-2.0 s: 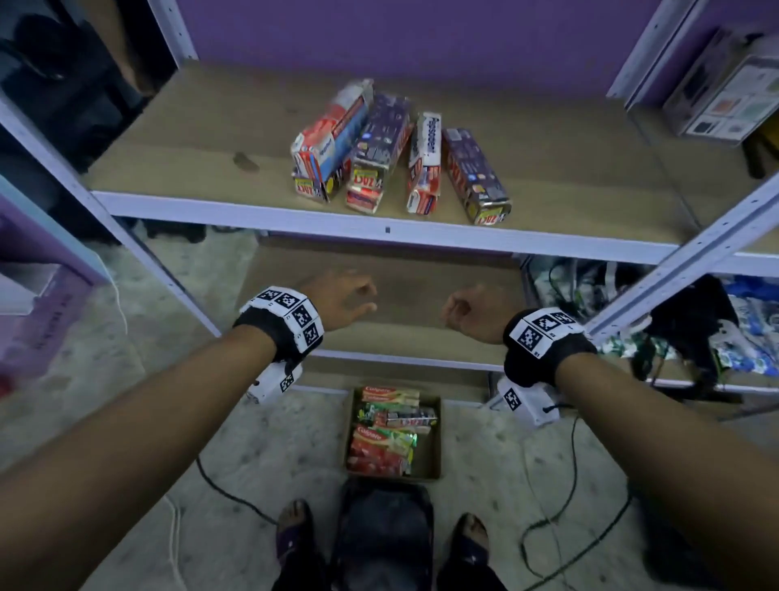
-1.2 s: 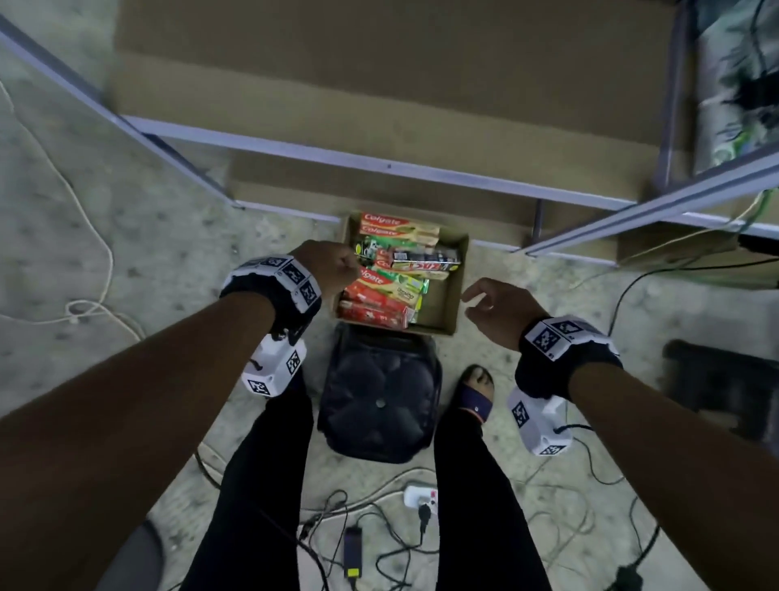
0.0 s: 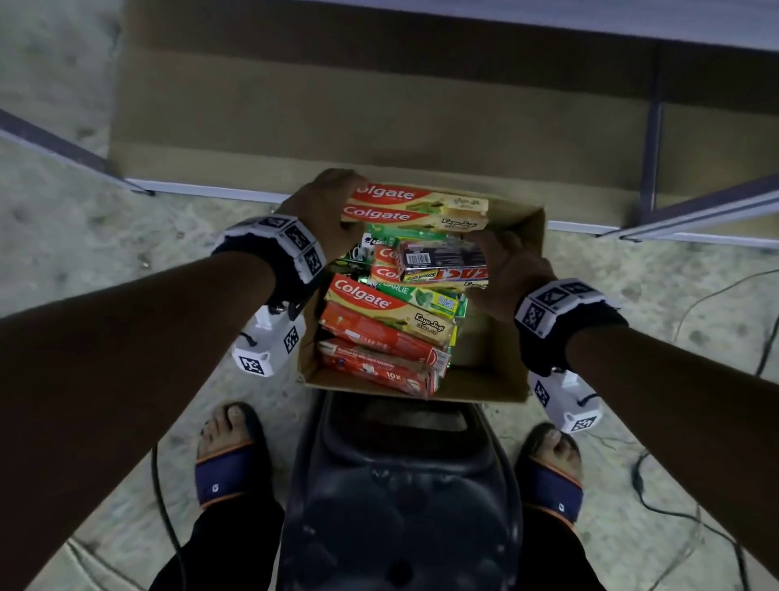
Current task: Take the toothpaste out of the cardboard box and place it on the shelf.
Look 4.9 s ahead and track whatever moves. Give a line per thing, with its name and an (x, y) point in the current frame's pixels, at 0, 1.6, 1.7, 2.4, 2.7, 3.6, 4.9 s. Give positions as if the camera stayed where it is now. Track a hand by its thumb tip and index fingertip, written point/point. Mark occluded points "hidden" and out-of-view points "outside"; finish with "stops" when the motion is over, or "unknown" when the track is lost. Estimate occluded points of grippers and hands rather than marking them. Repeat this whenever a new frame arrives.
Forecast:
red and cream Colgate toothpaste pack: (416, 207) (380, 347) (378, 351) (372, 341) (372, 341) (371, 347) hidden
dark Zact Smokers toothpaste box: (442, 263) (452, 349) (453, 347) (444, 340) (451, 340) (472, 345) hidden
left hand: (362, 223)/(362, 180) (371, 386)/(361, 381) (367, 390)/(363, 385) (380, 364)/(360, 355) (403, 336)/(372, 339) (414, 370)/(373, 335) unknown
right hand: (467, 292)/(470, 237) (449, 333)/(451, 363) (449, 327)/(455, 370) (447, 336)/(438, 341) (434, 332)/(452, 359) (437, 360)/(462, 369) unknown

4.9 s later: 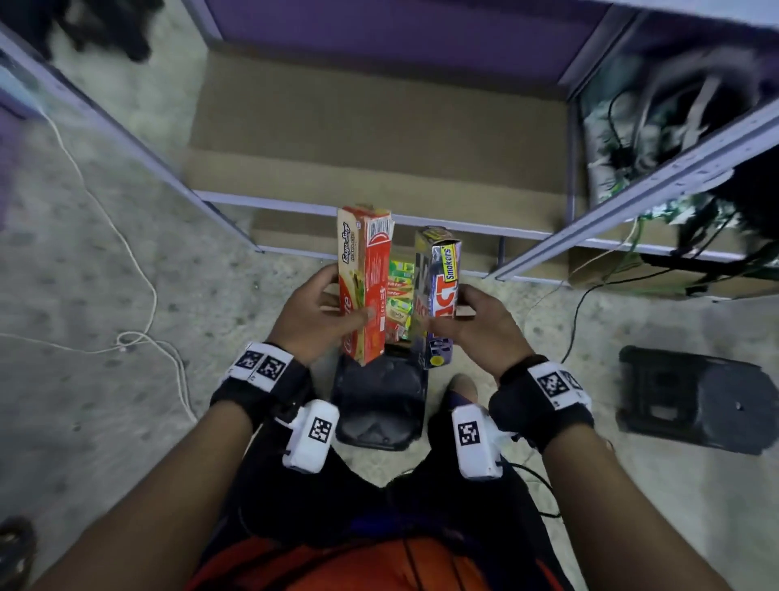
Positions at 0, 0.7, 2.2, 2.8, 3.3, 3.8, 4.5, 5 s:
red and cream Colgate toothpaste pack: (364, 284) (357, 119) outside outside outside outside hidden hidden
dark Zact Smokers toothpaste box: (437, 296) (504, 158) outside outside outside outside hidden hidden
left hand: (370, 310)/(360, 270) (366, 156)/(332, 82) outside outside outside (398, 211)/(394, 198) (365, 300)/(363, 301) (366, 322)/(362, 316)
right hand: (428, 320)/(432, 296) (484, 195)/(500, 152) outside outside outside (508, 218)/(488, 219) (433, 303)/(425, 302) (418, 314)/(416, 312)

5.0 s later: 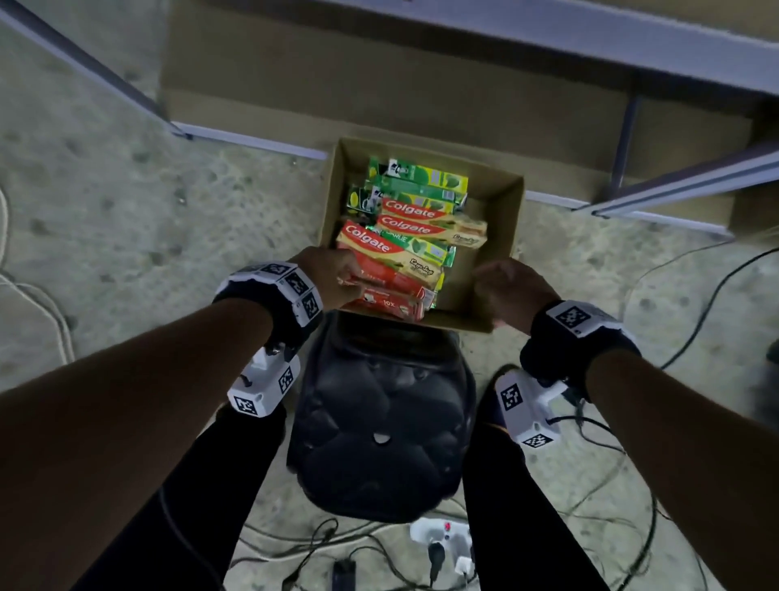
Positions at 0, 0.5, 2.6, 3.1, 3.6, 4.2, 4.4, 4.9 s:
red Pepsodent toothpaste pack: (383, 301) (386, 302) hidden hidden (375, 269) (378, 253) (378, 253) (373, 276)
red and cream Colgate toothpaste pack: (431, 223) (430, 223) (439, 288) (423, 281) (424, 264) (424, 262) (425, 266) (455, 290)
left hand: (364, 290)/(357, 275) (379, 306)/(386, 280) unknown
right hand: (475, 280)/(469, 276) (466, 254)/(469, 225) (444, 317)/(439, 317) (423, 315)/(422, 311) (414, 271)/(434, 274) (397, 260)/(419, 278) (402, 263)/(427, 282) (430, 306)/(445, 298)

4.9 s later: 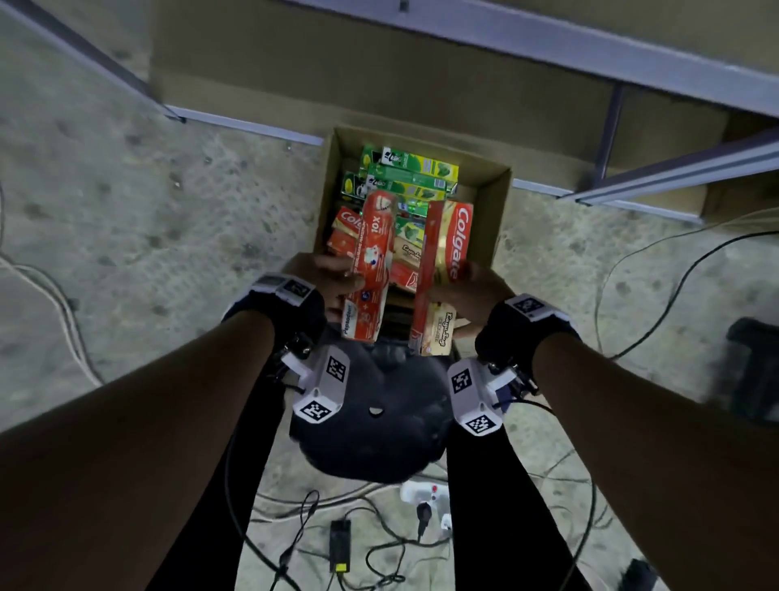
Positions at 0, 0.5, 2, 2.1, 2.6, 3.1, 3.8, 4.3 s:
red and cream Colgate toothpaste pack: (443, 278) (509, 301) hidden hidden hidden hidden hidden hidden
left hand: (367, 285)/(363, 271) (352, 320)/(352, 279) unknown
right hand: (420, 292)/(434, 284) (472, 335)/(499, 286) unknown

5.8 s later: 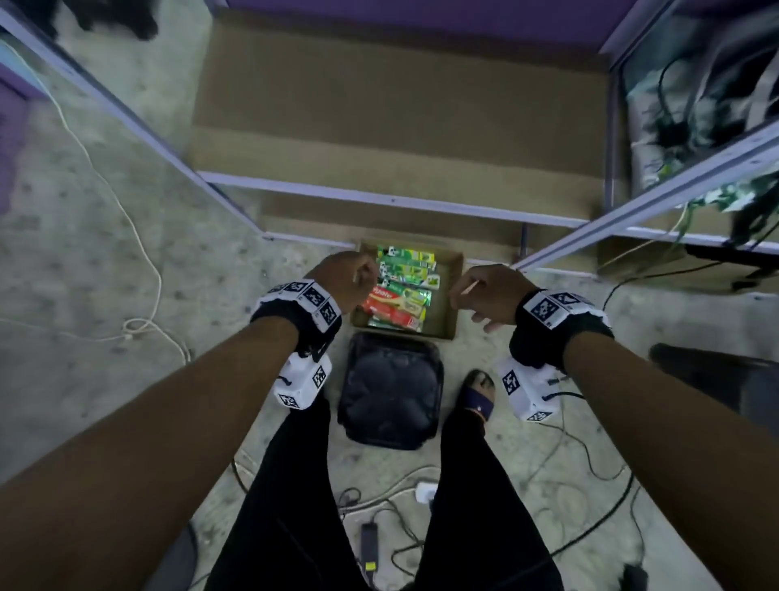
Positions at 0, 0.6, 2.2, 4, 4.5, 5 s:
red Colgate toothpaste box: (393, 314) (393, 314) (393, 319) (380, 302) (384, 302) (387, 302)
red and cream Colgate toothpaste pack: (397, 301) (397, 301) (388, 298) (415, 292) stops
left hand: (370, 276)/(377, 277) (360, 320)/(362, 322) (375, 310)/(374, 306) (375, 312)/(370, 318) unknown
right hand: (450, 299)/(451, 301) (426, 326)/(424, 329) (407, 306)/(417, 305) (423, 314)/(428, 323) unknown

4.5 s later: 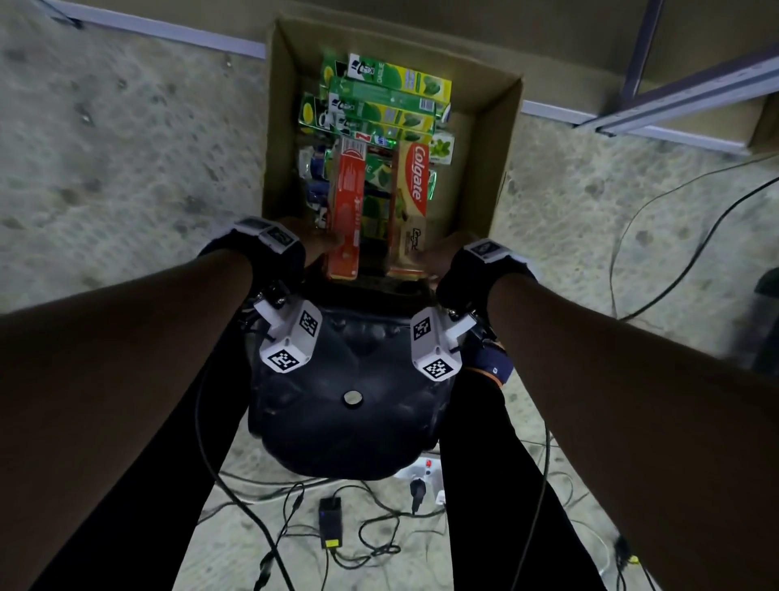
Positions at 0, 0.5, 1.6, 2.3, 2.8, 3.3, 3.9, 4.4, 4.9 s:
red Colgate toothpaste box: (331, 210) (340, 209) (335, 180) (302, 118) hidden hidden hidden hidden hidden
red and cream Colgate toothpaste pack: (416, 200) (412, 197) (419, 190) (634, 153) hidden hidden hidden hidden hidden

